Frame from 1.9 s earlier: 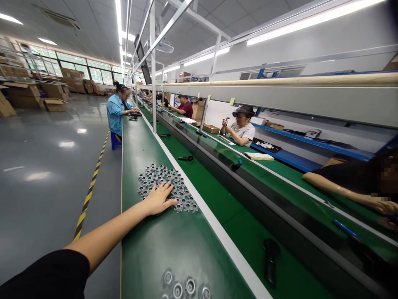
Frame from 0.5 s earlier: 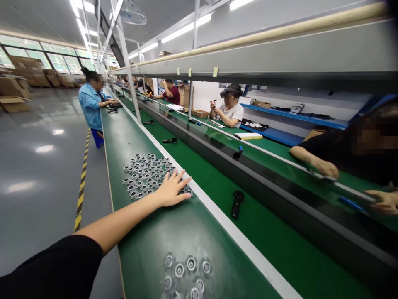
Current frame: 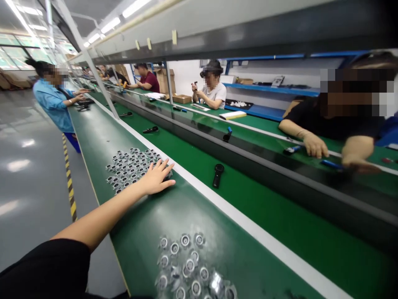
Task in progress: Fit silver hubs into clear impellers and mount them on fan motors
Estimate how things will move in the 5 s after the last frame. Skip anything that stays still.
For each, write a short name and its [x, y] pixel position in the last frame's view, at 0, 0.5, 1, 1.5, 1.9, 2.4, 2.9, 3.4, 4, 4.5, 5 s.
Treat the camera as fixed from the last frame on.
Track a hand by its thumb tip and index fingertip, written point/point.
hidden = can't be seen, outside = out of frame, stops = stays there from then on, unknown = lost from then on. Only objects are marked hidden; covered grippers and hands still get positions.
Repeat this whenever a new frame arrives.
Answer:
clear impeller with silver hub: hidden [211, 241] [218, 219] [263, 244] [261, 245] [265, 241] [273, 256] [272, 256] [270, 248] [269, 235] [275, 246]
black handheld fan body: hidden outside outside outside outside outside outside outside outside [386, 266] hidden
left hand: [175, 182]/[175, 166] [198, 285]/[220, 251] [220, 231]/[226, 227] [263, 254]/[270, 255] [259, 259]/[270, 251] [266, 257]/[273, 247] [270, 275]/[280, 259] [271, 273]/[276, 258] [268, 265]/[274, 248] [270, 253]/[273, 236] [279, 265]/[285, 247]

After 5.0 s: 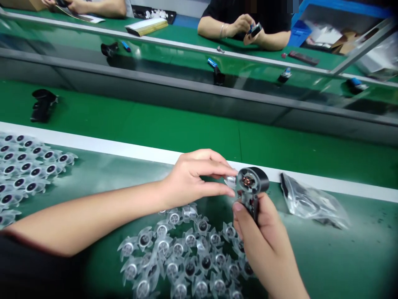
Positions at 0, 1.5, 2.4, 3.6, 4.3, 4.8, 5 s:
black handheld fan body: hidden [240, 191] [253, 146] [191, 140] stops
clear impeller with silver hub: [163, 198] [163, 198] [173, 192] [210, 182] stops
left hand: [236, 197]/[239, 176] [231, 198]/[228, 175] [176, 190]/[183, 176] [208, 191]/[213, 182] [207, 189]/[213, 181] stops

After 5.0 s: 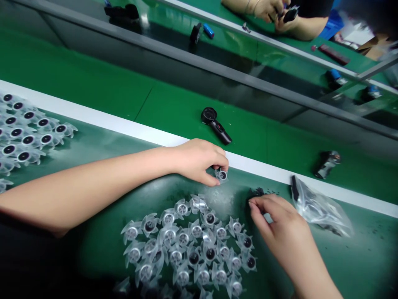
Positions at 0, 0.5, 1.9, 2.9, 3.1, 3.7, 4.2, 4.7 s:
clear impeller with silver hub: [222, 174] [225, 178] [253, 173] hidden hidden hidden hidden hidden
black handheld fan body: [328, 164] [328, 164] [328, 164] [319, 160] [316, 160] [325, 156] [330, 152] hidden
left hand: [217, 182]/[222, 175] [218, 185]/[226, 177] [259, 192]/[250, 169] unknown
right hand: [253, 204]/[252, 206] [248, 199]/[246, 204] [289, 154]/[299, 148] [299, 184]/[291, 166] [281, 187]/[273, 165] [274, 184]/[270, 162] [284, 183]/[282, 160] [281, 183]/[287, 149]

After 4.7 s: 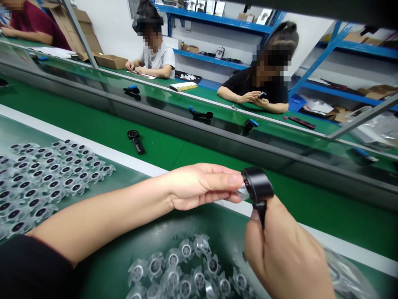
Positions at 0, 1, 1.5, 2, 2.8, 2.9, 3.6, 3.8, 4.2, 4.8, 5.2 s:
clear impeller with silver hub: [243, 190] [233, 184] [227, 186] [222, 189] hidden hidden hidden hidden hidden hidden hidden
black handheld fan body: [259, 191] [246, 183] [220, 184] [226, 187] [234, 162] [229, 159] [141, 141] stops
clear impeller with silver hub: [201, 244] [201, 244] [201, 244] [201, 244] [201, 244] [201, 244] [209, 235] [210, 231] [227, 229] [247, 238] [250, 240]
left hand: [253, 184]/[250, 185] [249, 180]/[235, 164] unknown
right hand: [259, 216]/[256, 191] [256, 222]/[243, 192] [244, 232]/[239, 218] [249, 243]/[236, 219] [223, 170]/[230, 170] [221, 168]/[227, 169] [255, 256]/[251, 254] [252, 257]/[249, 257] [252, 244]/[250, 249] [256, 245]/[254, 244] [261, 248]/[255, 244]

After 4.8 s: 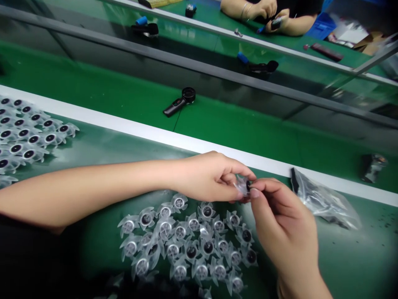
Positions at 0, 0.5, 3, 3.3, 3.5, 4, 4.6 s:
clear impeller with silver hub: [183, 187] [183, 187] [183, 187] [183, 187] [206, 177] [217, 179] [217, 180]
left hand: [245, 199]/[257, 186] [246, 197]/[260, 184] [43, 162]/[34, 141] [171, 200]/[184, 178] [206, 189]/[219, 184] [211, 189]/[225, 174] [212, 183]/[217, 180]

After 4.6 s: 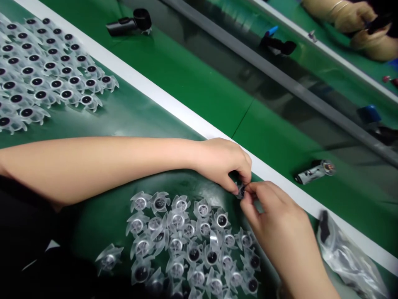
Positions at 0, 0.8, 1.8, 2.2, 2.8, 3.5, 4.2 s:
clear impeller with silver hub: [240, 190] [243, 190] [257, 170] [373, 193] hidden hidden hidden
black handheld fan body: [315, 172] [315, 172] [246, 133] [255, 129] [299, 173] [305, 176] [300, 180]
left hand: [235, 191]/[243, 190] [234, 185]/[251, 182] [280, 144]/[280, 135] [294, 139]/[292, 130] outside unknown
right hand: [248, 193]/[248, 198] [253, 191]/[246, 189] [251, 179]/[240, 174] [363, 201]/[380, 180] unknown

